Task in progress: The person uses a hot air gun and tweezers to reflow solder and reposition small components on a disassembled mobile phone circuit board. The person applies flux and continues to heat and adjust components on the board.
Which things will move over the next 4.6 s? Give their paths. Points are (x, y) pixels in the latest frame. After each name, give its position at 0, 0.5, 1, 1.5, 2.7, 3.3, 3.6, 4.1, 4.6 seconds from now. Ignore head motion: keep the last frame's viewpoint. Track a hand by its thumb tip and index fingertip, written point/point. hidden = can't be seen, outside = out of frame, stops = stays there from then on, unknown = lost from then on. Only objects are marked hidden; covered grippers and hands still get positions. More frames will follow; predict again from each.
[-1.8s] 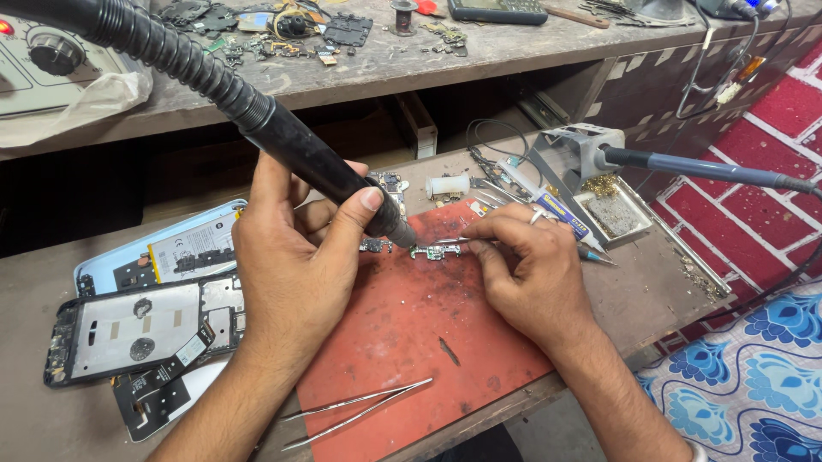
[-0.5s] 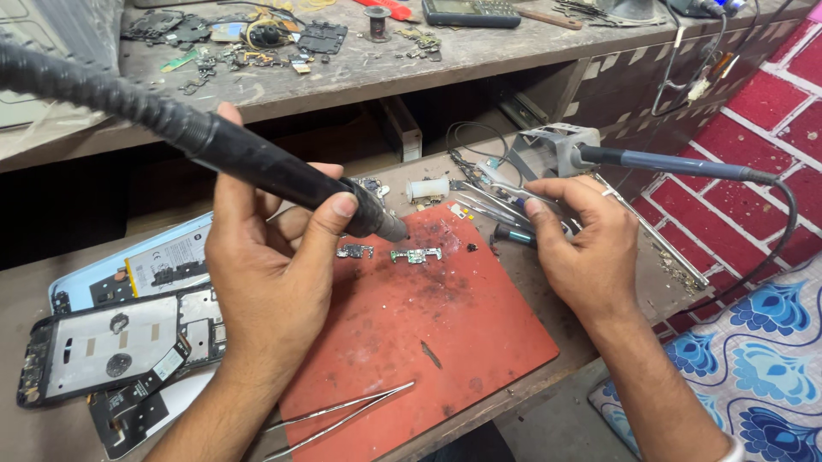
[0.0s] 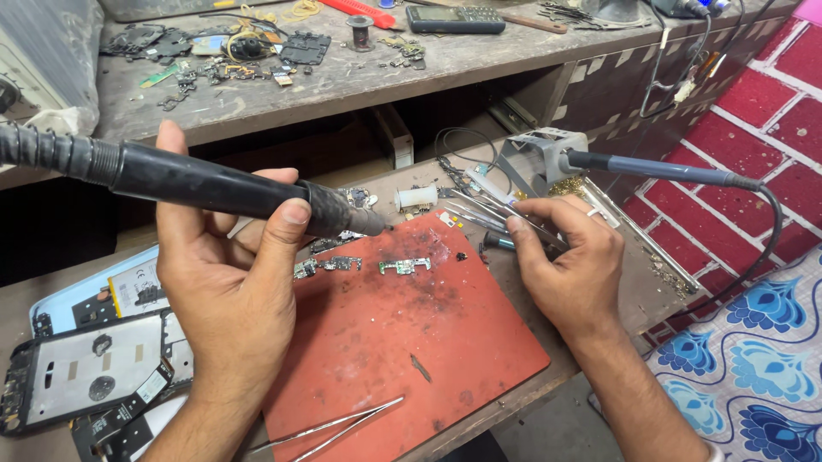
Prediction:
black hot air gun: (225, 190) (229, 191) (234, 154) (240, 145) (243, 155) (234, 152) (230, 148) (216, 145) (232, 151)
curved metal tweezers: (514, 214) (524, 202) (525, 205) (514, 202) (443, 170) (500, 166) (471, 153) (409, 187) (450, 189)
small white plastic bottle: (416, 196) (416, 196) (416, 196) (416, 196) (416, 184) (488, 179) hidden hidden hidden
left hand: (294, 206)/(172, 141) (297, 209)/(178, 134) (303, 178)/(187, 84) (313, 170)/(197, 78) (314, 175)/(197, 85) (307, 172)/(188, 83) (302, 168)/(177, 75) (286, 162)/(161, 76) (295, 169)/(173, 79)
right hand: (517, 219)/(520, 206) (527, 212)/(534, 206) (528, 213)/(534, 205) (519, 211)/(528, 201) (440, 191)/(435, 175) (499, 198)/(518, 177) (472, 154)/(477, 156) (405, 209)/(420, 198) (446, 217)/(445, 218)

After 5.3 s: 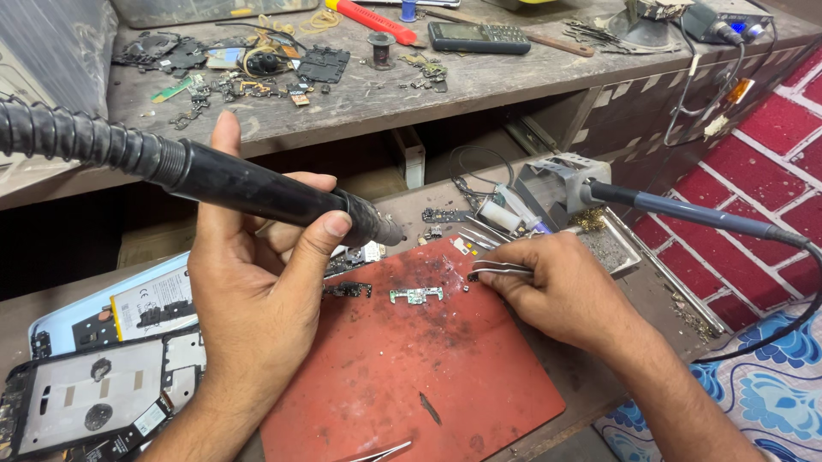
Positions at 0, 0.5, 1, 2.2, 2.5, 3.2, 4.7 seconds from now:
curved metal tweezers: (502, 268) (513, 269) (502, 318) (494, 285) (501, 263) (493, 285) (487, 288)
left hand: (336, 220)/(221, 124) (339, 220)/(224, 123) (339, 222)/(225, 124) (341, 220)/(224, 118) (345, 223)/(240, 124) stops
right hand: (488, 277)/(478, 262) (493, 284)/(496, 270) (505, 323)/(477, 292) (477, 296)/(474, 266) (514, 271)/(511, 259) (517, 281)/(510, 276) (510, 285)/(508, 278)

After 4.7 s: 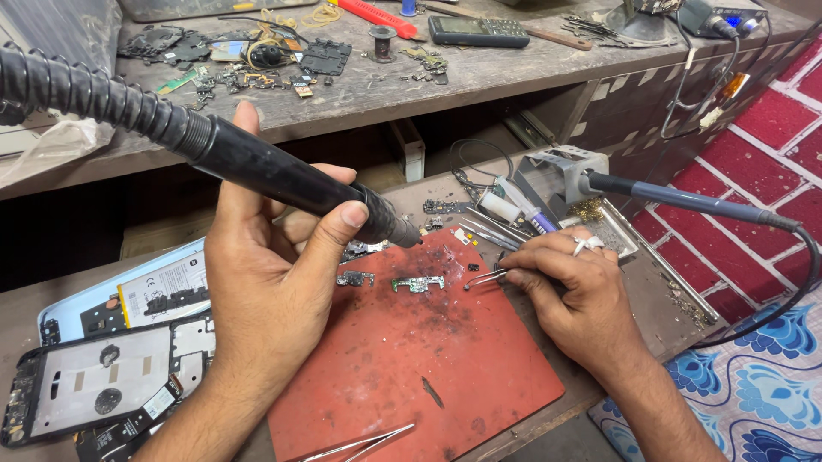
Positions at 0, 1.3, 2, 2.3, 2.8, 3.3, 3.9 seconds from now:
black hot air gun: (290, 181) (288, 191) (291, 191) (299, 193) stops
curved metal tweezers: (491, 276) (450, 272) (443, 273) (444, 271) (444, 272) (454, 264) (447, 273)
left hand: (353, 208)/(250, 113) (343, 225)/(261, 124) (343, 227)/(267, 127) (351, 231)/(273, 126) (354, 236)/(275, 128) stops
right hand: (514, 273)/(511, 266) (468, 274)/(465, 269) (470, 275)/(456, 264) (470, 271)/(454, 263) (467, 274)/(452, 263) (474, 264)/(464, 254) (465, 275)/(462, 269)

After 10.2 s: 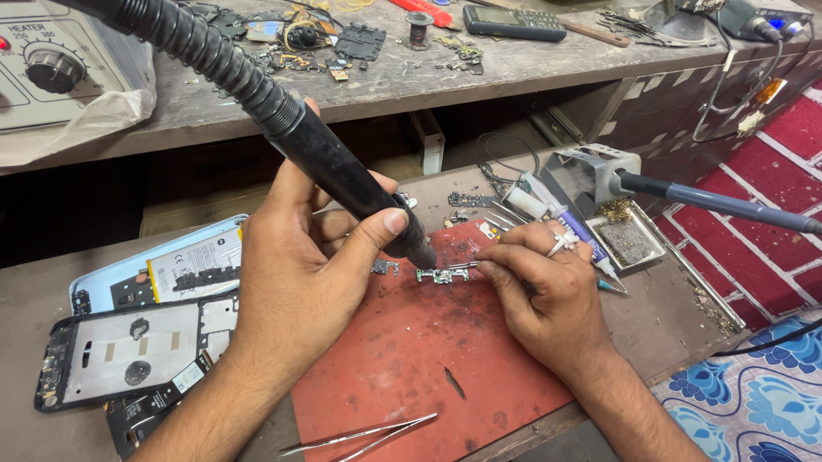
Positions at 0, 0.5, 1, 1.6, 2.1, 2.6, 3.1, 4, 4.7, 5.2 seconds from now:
black hot air gun: (339, 173) (331, 164) (314, 163) (296, 154) (299, 155) (298, 156) (295, 153) (303, 154) stops
curved metal tweezers: (467, 264) (536, 220) (552, 218) (558, 210) (548, 189) (499, 172) (467, 208) (519, 204) (530, 173) (538, 221)
left hand: (388, 218)/(315, 106) (386, 206)/(300, 101) (376, 198)/(284, 99) (360, 182)/(255, 86) (362, 188)/(257, 88) (361, 187)/(255, 86) (365, 183)/(258, 84) (371, 186)/(271, 89) stops
right hand: (486, 268)/(485, 261) (553, 224)/(555, 215) (563, 221)/(568, 204) (568, 222)/(574, 205) (567, 201)/(575, 174) (516, 177)/(515, 167) (468, 216)/(465, 203) (521, 218)/(522, 216) (524, 190)/(554, 170) (542, 225)/(551, 214)

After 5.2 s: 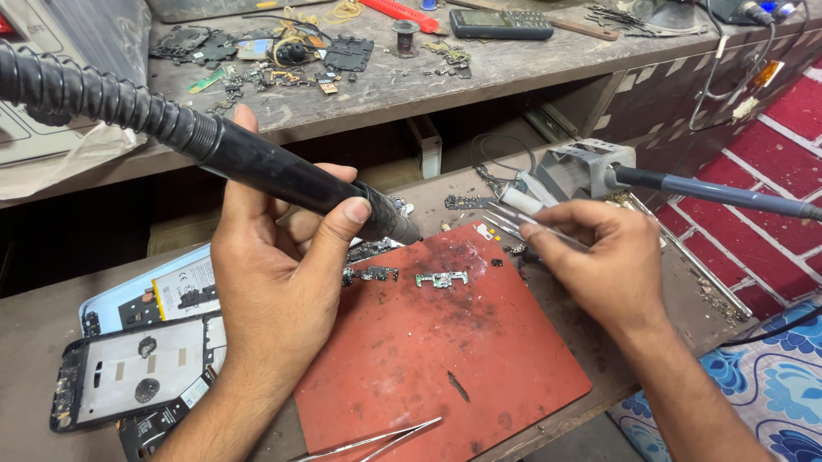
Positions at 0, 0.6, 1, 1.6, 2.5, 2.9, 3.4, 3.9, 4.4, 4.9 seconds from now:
black hot air gun: (288, 177) (307, 187) (314, 188) (259, 174) (278, 175) (279, 176) (279, 176) (282, 178) stops
curved metal tweezers: (529, 223) (524, 234) (530, 221) (569, 201) (522, 249) (535, 202) (499, 220) (500, 212) (502, 224) (500, 226)
left hand: (353, 205)/(246, 114) (370, 218)/(271, 126) (372, 222)/(283, 128) (331, 196)/(207, 110) (344, 200)/(224, 108) (345, 200)/(226, 106) (349, 198)/(228, 103) (351, 202)/(232, 107) (354, 204)/(237, 108) (355, 202)/(241, 105)
right hand: (533, 227)/(542, 216) (532, 238)/(532, 229) (544, 228)/(546, 216) (578, 218)/(583, 191) (533, 260)/(523, 240) (539, 214)/(545, 228) (506, 236)/(506, 236) (498, 243)/(497, 240) (498, 244)/(495, 236) (501, 248)/(495, 233)

